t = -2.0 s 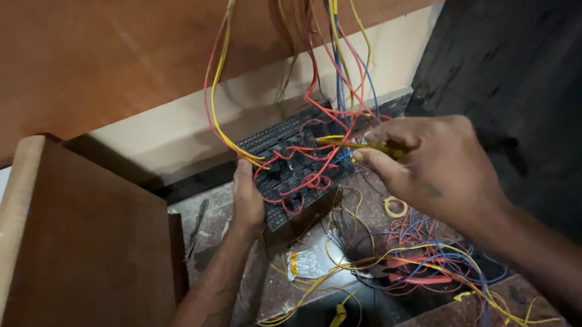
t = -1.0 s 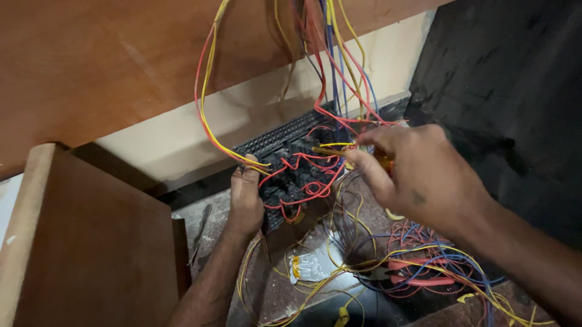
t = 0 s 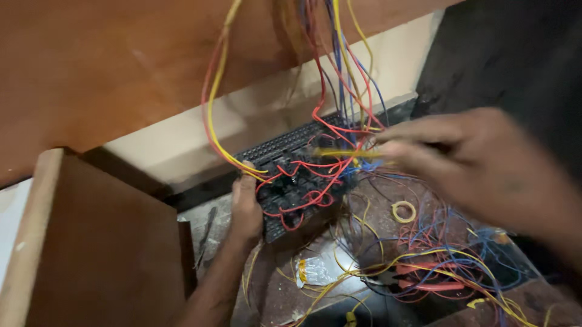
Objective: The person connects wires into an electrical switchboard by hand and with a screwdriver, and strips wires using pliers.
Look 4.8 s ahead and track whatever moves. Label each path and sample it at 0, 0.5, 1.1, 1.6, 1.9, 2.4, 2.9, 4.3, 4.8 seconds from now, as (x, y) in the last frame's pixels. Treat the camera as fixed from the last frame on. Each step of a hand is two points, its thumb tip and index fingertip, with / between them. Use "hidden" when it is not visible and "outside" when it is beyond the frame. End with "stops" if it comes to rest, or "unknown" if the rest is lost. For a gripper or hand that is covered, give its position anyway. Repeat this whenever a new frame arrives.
black electrical switchboard: (296, 176) (303, 184) (297, 184) (304, 176) (305, 173) (306, 172) (308, 176) (309, 193) (313, 194)
yellow screwdriver: (375, 153) (389, 165) (404, 178) (370, 140) (366, 137) (367, 141) (359, 136) (303, 166) (303, 167)
red wire: hidden (380, 151) (385, 158) (360, 148) (359, 151) (372, 152) (368, 147) (323, 133) (319, 131)
left hand: (248, 174)/(260, 168) (248, 169)/(274, 161) (245, 169)/(268, 160) (266, 183)/(274, 173) (271, 182)/(282, 185) (276, 185)/(283, 195) (279, 190)/(287, 188) (266, 178)/(286, 167) (264, 170)/(290, 163)
right hand: (402, 155)/(391, 141) (391, 206)/(389, 203) (396, 211)/(403, 212) (340, 165)/(345, 160) (340, 165)/(346, 163) (340, 166)/(349, 163) (333, 161)/(342, 160) (328, 165)/(310, 157) (330, 167)/(315, 157)

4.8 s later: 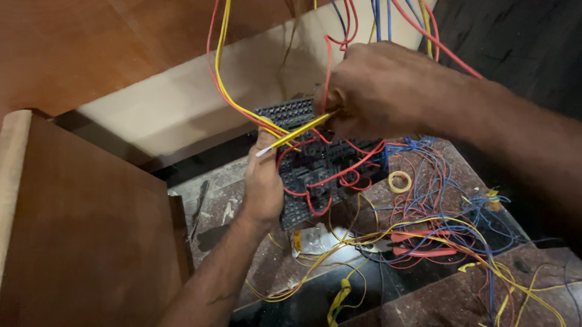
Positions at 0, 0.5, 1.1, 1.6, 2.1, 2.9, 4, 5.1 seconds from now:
black electrical switchboard: (316, 159) (316, 158) (306, 151) (308, 151) (305, 148) (310, 146) (307, 145) (305, 136)
yellow screwdriver: (307, 127) (313, 97) (411, 114) (405, 117) (375, 127) (384, 121) (384, 121) (372, 129)
red wire: (327, 82) (354, 90) stops
left hand: (264, 133)/(291, 126) (258, 134)/(282, 124) (249, 136)/(275, 131) (250, 135)/(275, 128) (253, 142)/(269, 137) (264, 147)/(267, 133) (259, 138)/(271, 140) (264, 129)/(271, 150)
right hand: (337, 127)/(320, 117) (343, 127)/(330, 103) (406, 119)/(410, 101) (399, 126)/(410, 104) (387, 153)/(382, 134) (396, 137)/(419, 123) (387, 138)/(405, 120) (394, 152)/(394, 122)

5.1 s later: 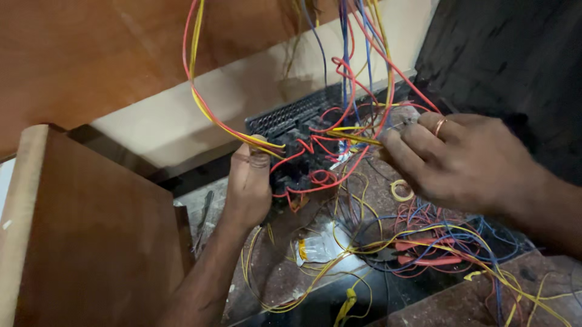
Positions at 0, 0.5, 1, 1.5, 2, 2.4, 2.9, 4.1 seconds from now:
yellow screwdriver: (368, 141) (370, 142) (368, 143) (373, 142) (370, 139) (365, 137) (372, 140) (364, 222)
left hand: (264, 143)/(271, 162) (266, 145)/(269, 162) (265, 147)/(271, 161) (265, 148)/(269, 166) (270, 149)/(272, 170) (261, 147)/(272, 160) (265, 147)/(271, 163) (234, 146)/(277, 137)
right hand: (390, 163)/(388, 134) (386, 154)/(406, 149) (379, 159)/(397, 147) (384, 154)/(386, 130) (375, 142)/(400, 154) (375, 146)/(393, 139) (372, 141)/(397, 169) (368, 233)/(364, 224)

